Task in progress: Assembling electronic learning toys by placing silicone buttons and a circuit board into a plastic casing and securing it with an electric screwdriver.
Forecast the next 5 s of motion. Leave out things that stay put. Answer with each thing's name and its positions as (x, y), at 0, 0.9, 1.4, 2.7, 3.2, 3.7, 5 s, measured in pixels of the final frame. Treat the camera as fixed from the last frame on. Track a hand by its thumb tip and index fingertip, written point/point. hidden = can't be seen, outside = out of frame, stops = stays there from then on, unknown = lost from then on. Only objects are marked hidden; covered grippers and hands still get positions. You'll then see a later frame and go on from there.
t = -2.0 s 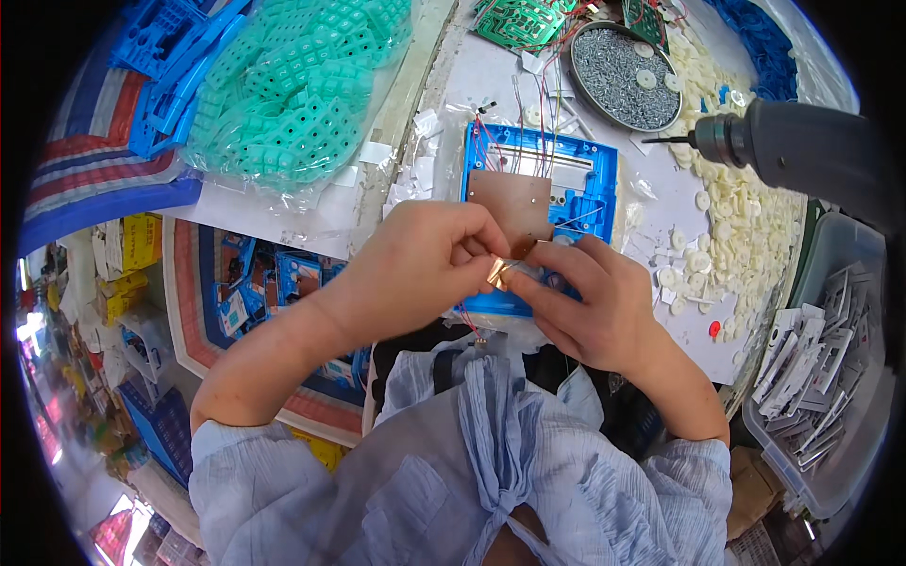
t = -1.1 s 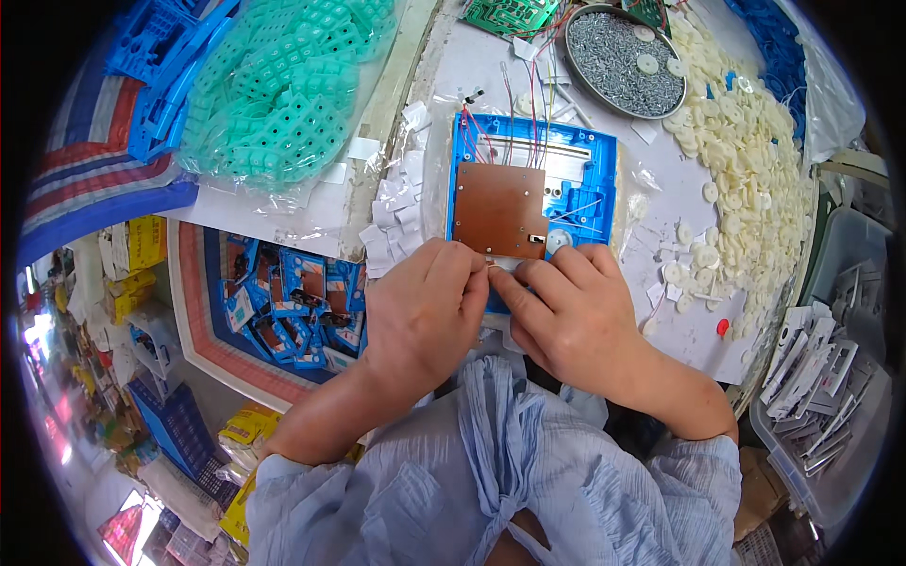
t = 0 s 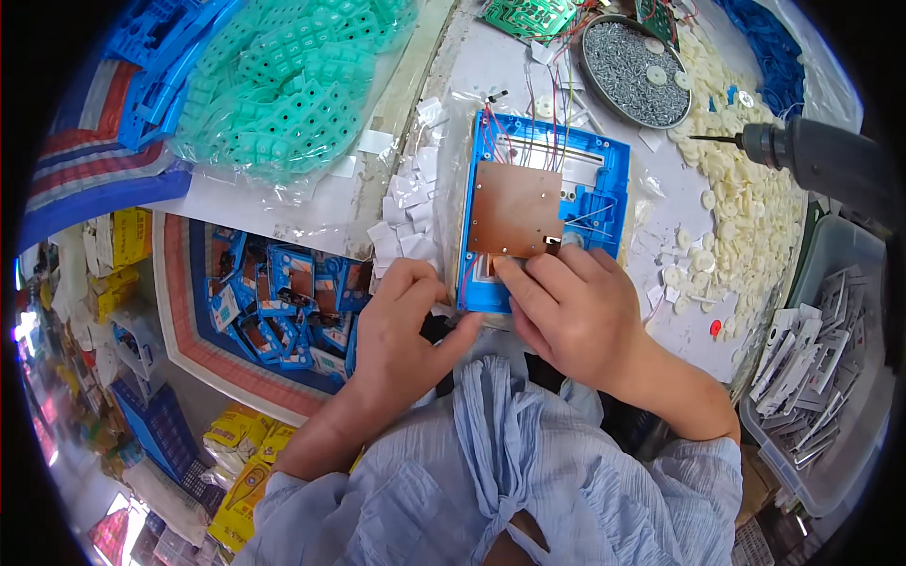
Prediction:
left hand: (465, 321)/(444, 306) (505, 283)/(508, 269) (540, 285)/(546, 275) (482, 322)/(498, 312) (517, 324)/(544, 306) (519, 320)/(531, 310) (523, 278)/(550, 253)
right hand: (524, 316)/(508, 263) (565, 308)/(560, 262) (581, 319)/(586, 291) (516, 373)/(529, 352) (566, 329)/(571, 304) (579, 326)/(579, 310) (579, 127)/(590, 118)

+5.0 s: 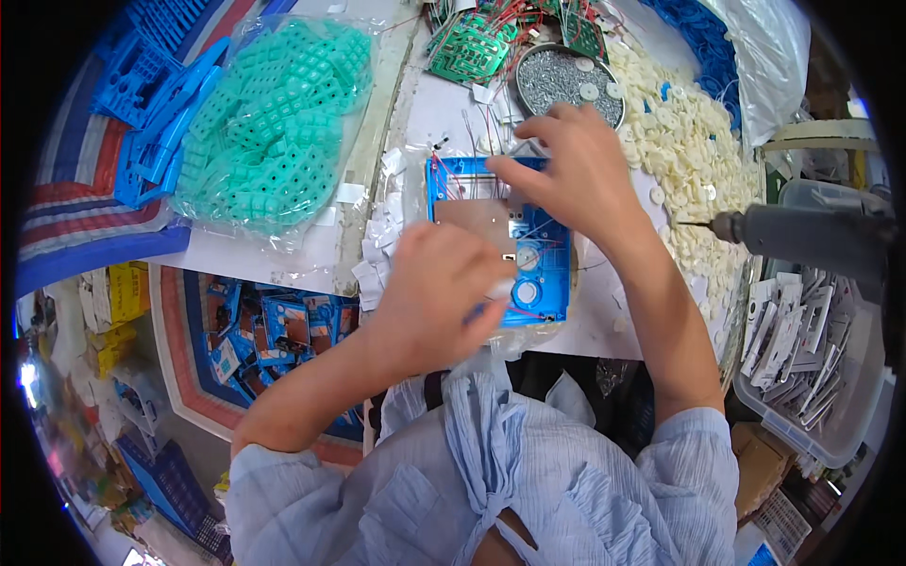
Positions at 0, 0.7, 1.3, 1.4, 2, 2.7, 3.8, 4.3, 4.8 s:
left hand: (489, 295)/(508, 269) (443, 163)/(443, 145) (435, 160)/(422, 165) (439, 159)/(426, 163) (465, 165)/(458, 163) (470, 193)/(460, 197) (506, 203)/(505, 198) (505, 211)/(506, 204) (498, 243)/(507, 226)
right hand: (519, 155)/(529, 145) (498, 268)/(490, 237) (491, 137)/(467, 120) (496, 138)/(476, 123) (537, 193)/(536, 184) (516, 227)/(511, 206) (548, 248)/(551, 235) stops

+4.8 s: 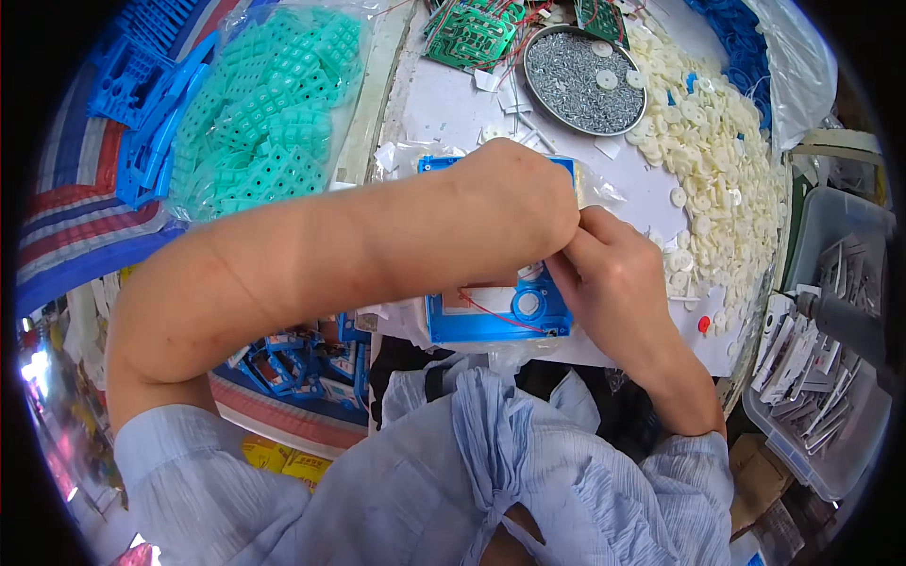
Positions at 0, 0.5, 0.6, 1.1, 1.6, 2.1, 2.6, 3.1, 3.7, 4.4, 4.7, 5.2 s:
left hand: (502, 245)/(513, 227) (513, 200)/(516, 186) (514, 202)/(516, 189) (517, 198)/(516, 187) (512, 202)/(513, 187) (492, 193)/(493, 179) (435, 144)/(425, 130) (443, 168)/(447, 154) (467, 196)/(461, 183) (464, 208)/(465, 196) (467, 202)/(466, 185) (473, 206)/(471, 190)
right hand: (554, 256)/(552, 239) (554, 235)/(544, 217) (551, 229)/(542, 214) (539, 216)/(539, 207) (560, 267)/(525, 224) (547, 270)/(521, 225) (564, 269)/(543, 223) (546, 265)/(527, 227) (497, 198)/(491, 172) (660, 78)/(650, 30) (503, 219)/(486, 159) outside

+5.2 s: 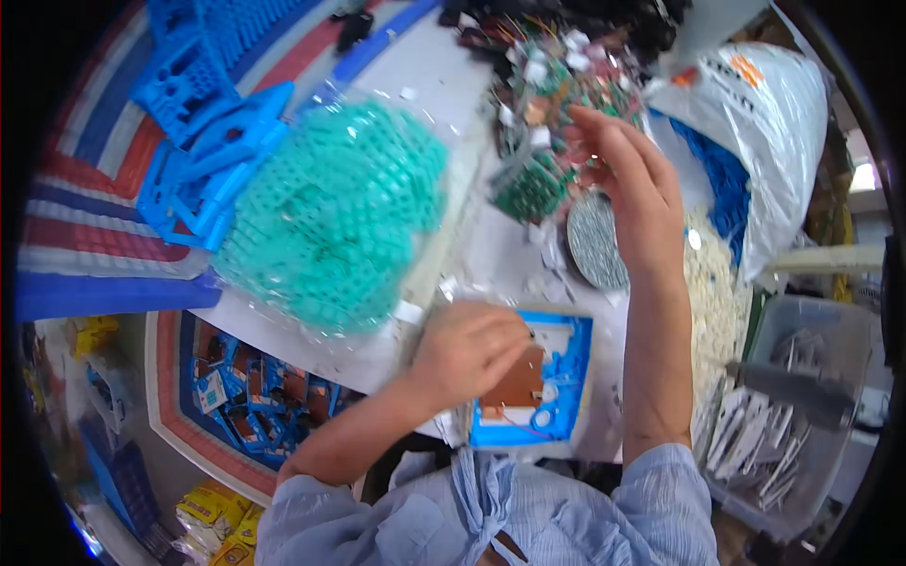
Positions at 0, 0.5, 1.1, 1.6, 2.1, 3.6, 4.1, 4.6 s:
black plastic card slot piece: hidden hidden (596, 330) (561, 353) (535, 368) (564, 394) (552, 398) (532, 402)
left hand: (518, 344)/(523, 335) (527, 359)/(530, 342) (492, 311)/(490, 307) (484, 314)/(481, 307) (498, 342)/(502, 336) (508, 389)/(503, 373) (502, 400)/(502, 382) (513, 374)/(500, 372)
right hand: (595, 132)/(567, 116) (369, 45)/(345, 32) (632, 302)/(610, 253) (495, 386)/(482, 367) (553, 400)/(558, 358) (556, 415)/(553, 364) (551, 416)/(540, 371) (552, 416)/(533, 378)

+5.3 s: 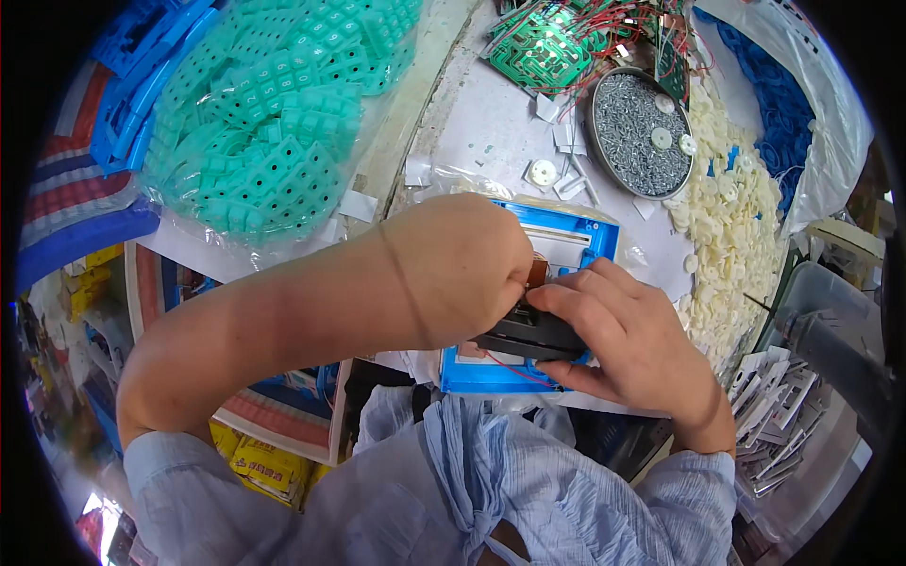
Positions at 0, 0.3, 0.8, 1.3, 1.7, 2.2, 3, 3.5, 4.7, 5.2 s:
black plastic card slot piece: (527, 333) (519, 324) (516, 324) (508, 320) (508, 320) (508, 320) (517, 321) (524, 320) (518, 320) (529, 301)
dark gray electric screwdriver: (838, 365) (838, 365) (838, 365) (856, 358) (856, 335) (820, 495) (756, 491) (713, 498) (736, 462) (865, 394)
left hand: (512, 286)/(502, 283) (472, 181)/(481, 169) (309, 142)/(306, 131) (614, 144)/(609, 132) (642, 144)/(621, 129) (555, 327)/(576, 321) (476, 347)/(486, 292) (486, 351)/(494, 299) (482, 351)/(492, 298) (486, 333)/(491, 282)
right hand: (555, 365)/(542, 298) (550, 362)/(555, 293) (576, 366)/(602, 316) (853, 383)/(878, 293) (833, 329)/(857, 213) (757, 546)/(832, 447) (630, 513)/(712, 401) (559, 487)/(627, 418) (604, 534)/(659, 386) (655, 479)/(732, 477)

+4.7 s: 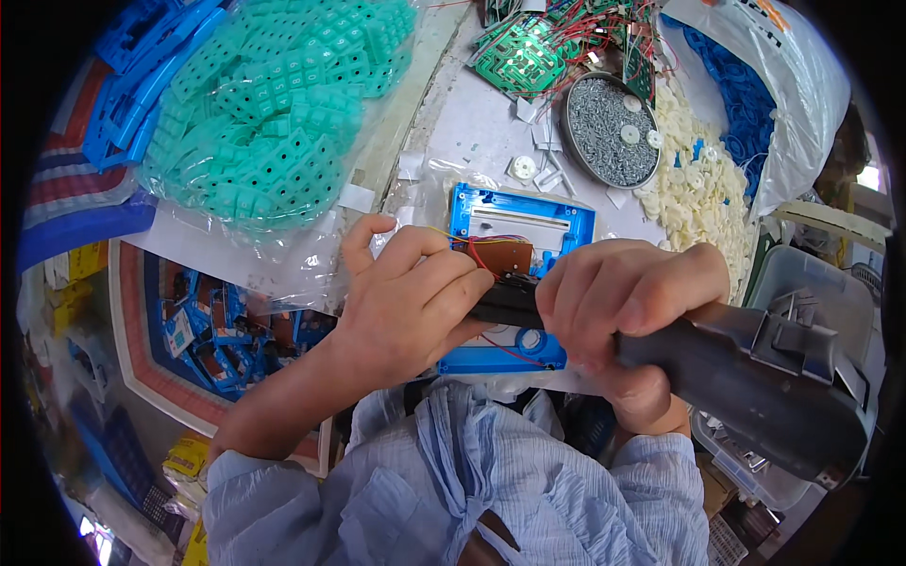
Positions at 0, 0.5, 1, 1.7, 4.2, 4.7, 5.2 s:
blue plastic toy casing with wired circuit board: (515, 280) (515, 280) (515, 280) (515, 280) (515, 280) (522, 287) (172, 374)
black plastic card slot piece: (507, 301) (516, 284) (536, 232) (522, 223) (544, 226) (558, 237) (140, 347)
dark gray electric screwdriver: (729, 371) (841, 320) (841, 320) (841, 320) (745, 251) (774, 237) (830, 336)
left hand: (475, 333)/(483, 279) (478, 316)/(481, 264) (481, 290)/(485, 206) (469, 277)/(499, 216) (528, 254)/(536, 219) (523, 261)/(547, 220) (143, 370)/(131, 317)
right hand: (626, 445)/(646, 308) (656, 422)/(729, 407) (565, 257)/(556, 211) (557, 254)/(558, 202) (650, 198)/(679, 164) (758, 207)/(788, 180) (682, 86)/(688, 81)

